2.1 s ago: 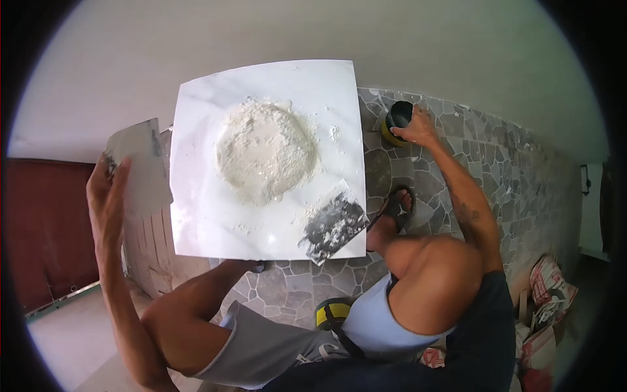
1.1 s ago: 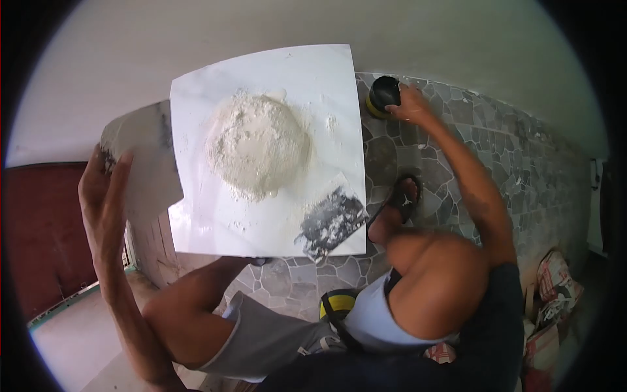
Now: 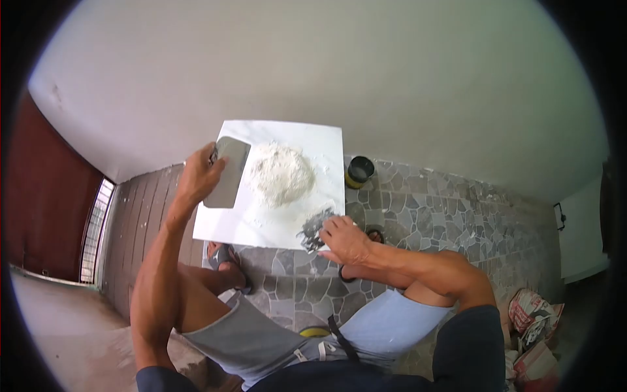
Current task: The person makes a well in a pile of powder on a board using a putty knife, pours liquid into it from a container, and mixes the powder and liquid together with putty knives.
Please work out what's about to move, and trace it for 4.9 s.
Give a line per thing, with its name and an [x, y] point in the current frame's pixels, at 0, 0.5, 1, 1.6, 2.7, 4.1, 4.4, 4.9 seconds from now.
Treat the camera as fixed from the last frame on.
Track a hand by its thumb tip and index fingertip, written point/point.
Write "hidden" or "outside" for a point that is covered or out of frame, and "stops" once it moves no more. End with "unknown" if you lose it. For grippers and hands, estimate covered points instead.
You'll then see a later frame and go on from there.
wide grey putty knife: [228, 172] [238, 171] [242, 165] [254, 145] [287, 160] [275, 150] [270, 141] [260, 135]
dark shiny metal putty knife: [319, 229] [320, 230] [316, 208] [311, 164] [302, 151] [300, 153] [320, 138] [331, 149]
left hand: [224, 159]/[220, 155] [237, 157]/[233, 151] [240, 149]/[235, 143] [238, 126]/[237, 126] [282, 140]/[272, 130] [278, 141]/[273, 134] [268, 143]/[265, 133] [255, 134]/[251, 125]
right hand: [323, 254]/[325, 237] [310, 258]/[310, 237] [323, 222]/[323, 215] [318, 150]/[312, 150] [300, 147]/[302, 145] [323, 160]/[303, 152] [338, 139]/[334, 132] [338, 144]/[337, 138]

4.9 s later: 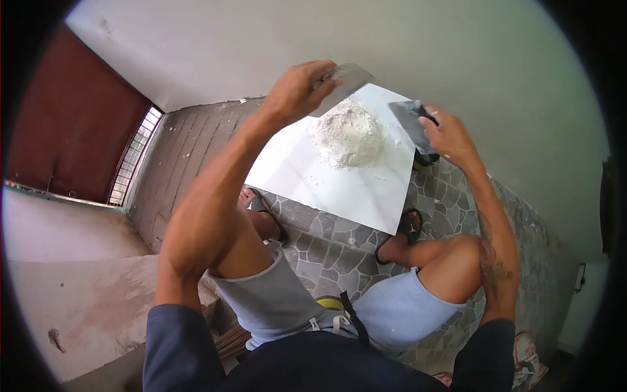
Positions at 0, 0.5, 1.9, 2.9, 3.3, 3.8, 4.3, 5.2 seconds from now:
wide grey putty knife: [343, 86] [331, 84] [321, 77] [306, 75] [308, 75] [315, 80] [313, 85] [322, 87]
dark shiny metal putty knife: [413, 123] [371, 143] [327, 125] [328, 119] [350, 111] [362, 118] [371, 148] [359, 164]
left hand: [339, 83]/[334, 72] [331, 79]/[319, 71] [318, 71]/[310, 63] [303, 67]/[296, 62] [305, 69]/[297, 65] [313, 73]/[305, 69] [312, 78]/[304, 68] [321, 79]/[314, 71]
right hand: [424, 121]/[423, 115] [390, 158]/[378, 148] [346, 132]/[343, 129] [342, 121]/[336, 120] [366, 112]/[353, 110] [383, 118]/[368, 114] [388, 150]/[376, 142] [360, 177]/[357, 174]

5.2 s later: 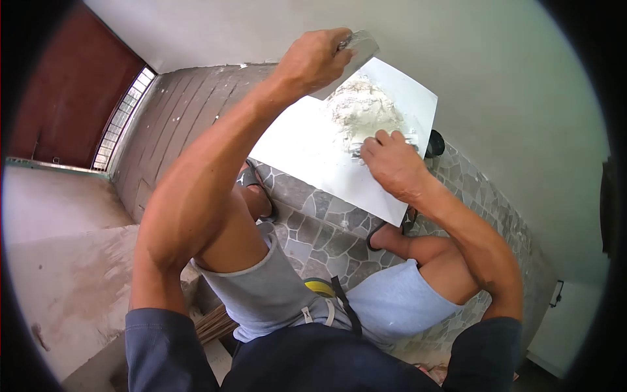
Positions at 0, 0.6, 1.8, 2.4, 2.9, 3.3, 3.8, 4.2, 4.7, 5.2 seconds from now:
wide grey putty knife: [353, 59] [341, 52] [334, 48] [332, 45] [326, 48] [325, 73] [330, 79] [341, 70] [302, 68] [291, 62]
dark shiny metal putty knife: [377, 149] [366, 104] [370, 97] [348, 88] [347, 130] [383, 136] [397, 154] [407, 139] [382, 124] [392, 100]
left hand: [354, 50]/[345, 40] [343, 43]/[334, 36] [336, 38]/[325, 33] [333, 35]/[323, 28] [328, 38]/[318, 32] [330, 55]/[320, 49] [331, 49]/[325, 57] [347, 49]/[338, 57] [308, 50]/[301, 42] [296, 48]/[289, 36]
right hand: [377, 163]/[373, 159] [379, 113]/[374, 110] [385, 97]/[378, 95] [363, 92]/[355, 89] [359, 132]/[355, 132] [406, 147]/[387, 136] [419, 171]/[406, 155] [422, 163]/[413, 148] [398, 132]/[391, 125] [408, 106]/[398, 98]

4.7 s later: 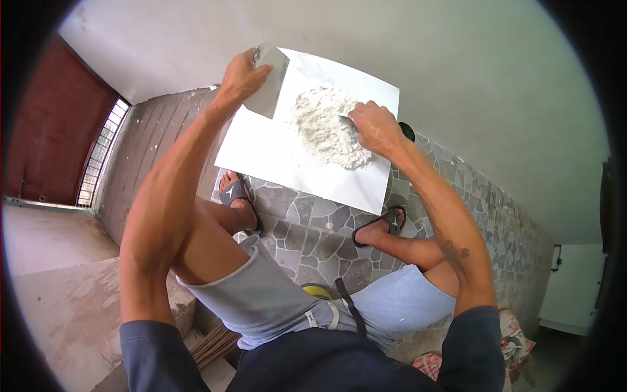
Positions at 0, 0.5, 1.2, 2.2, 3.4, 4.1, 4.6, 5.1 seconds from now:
wide grey putty knife: [267, 80] [257, 76] [278, 71] [286, 77] [360, 93] [355, 116] [350, 94] [316, 79]
dark shiny metal putty knife: [348, 121] [354, 97] [347, 116] [343, 163] [385, 151] [394, 130] [371, 104] [397, 164]
left hand: [271, 62]/[264, 56] [260, 62]/[253, 52] [280, 58]/[275, 49] [291, 61]/[285, 55] [355, 98]/[345, 91] [333, 111]/[344, 107] [334, 97]/[341, 89] [317, 63]/[306, 58]
right hand: [363, 126]/[356, 121] [369, 100]/[359, 94] [365, 120]/[353, 112] [357, 176]/[345, 163] [399, 138]/[402, 128] [418, 142]/[413, 132] [386, 108]/[378, 99] [410, 156]/[411, 151]

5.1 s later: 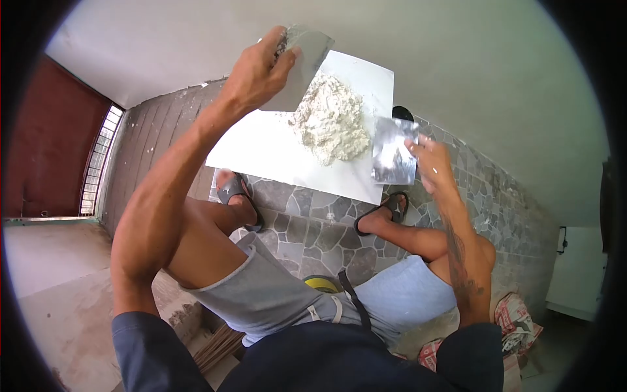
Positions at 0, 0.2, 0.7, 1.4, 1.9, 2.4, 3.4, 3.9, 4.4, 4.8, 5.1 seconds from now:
wide grey putty knife: [299, 69] [302, 71] [337, 105] [316, 84] [320, 91] [336, 89] [336, 94] [313, 86] [315, 84] [323, 85] [309, 85]
dark shiny metal putty knife: [395, 151] [385, 168] [349, 131] [356, 183] [325, 141] [334, 122] [350, 114] [395, 107] [362, 103] [348, 97] [375, 133]
left hand: [297, 51]/[286, 47] [301, 50]/[291, 41] [343, 87]/[336, 77] [323, 71]/[318, 59] [327, 81]/[327, 64] [330, 90]/[331, 79] [340, 76]/[331, 68] [315, 67]/[306, 63] [314, 60]/[304, 57] [327, 63]/[314, 59] [314, 63]/[304, 54]
right hand: [408, 142]/[409, 136] [396, 160]/[402, 156] [361, 116]/[358, 114] [369, 174]/[369, 174] [339, 132]/[340, 129] [351, 111]/[350, 110] [357, 101]/[356, 101] [404, 97]/[403, 97] [362, 89]/[362, 92] [355, 82]/[352, 84] [390, 121]/[387, 120]

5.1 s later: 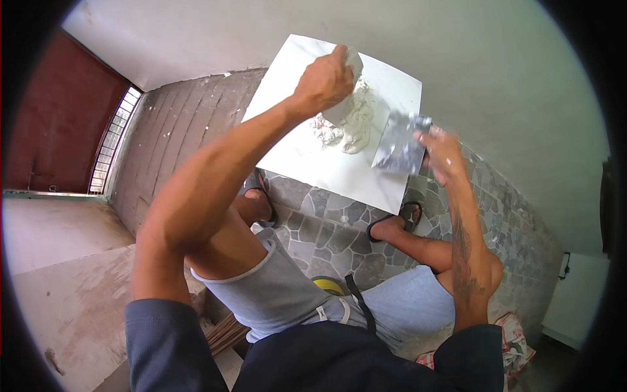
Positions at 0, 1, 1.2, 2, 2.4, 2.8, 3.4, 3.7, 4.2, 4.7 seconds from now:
wide grey putty knife: [343, 88] [370, 85] [357, 84] [360, 85] [336, 79] [323, 73] [350, 80] [333, 74] [295, 66] [290, 57]
dark shiny metal putty knife: [402, 143] [372, 107] [379, 102] [370, 104] [390, 89] [402, 101] [369, 94] [377, 84] [381, 72] [359, 73]
left hand: [351, 66]/[340, 56] [371, 82]/[366, 69] [363, 69]/[356, 57] [367, 68]/[356, 58] [341, 56]/[331, 50] [322, 49]/[310, 45] [350, 59]/[339, 56] [331, 52]/[319, 48] [286, 41]/[284, 44] [280, 32]/[278, 36]
right hand: [417, 133]/[414, 131] [382, 97]/[377, 94] [393, 94]/[390, 91] [376, 89]/[371, 89] [401, 77]/[398, 76] [406, 89]/[405, 90] [368, 77]/[366, 79] [387, 68]/[381, 67] [380, 60]/[380, 52] [368, 70]/[358, 64]

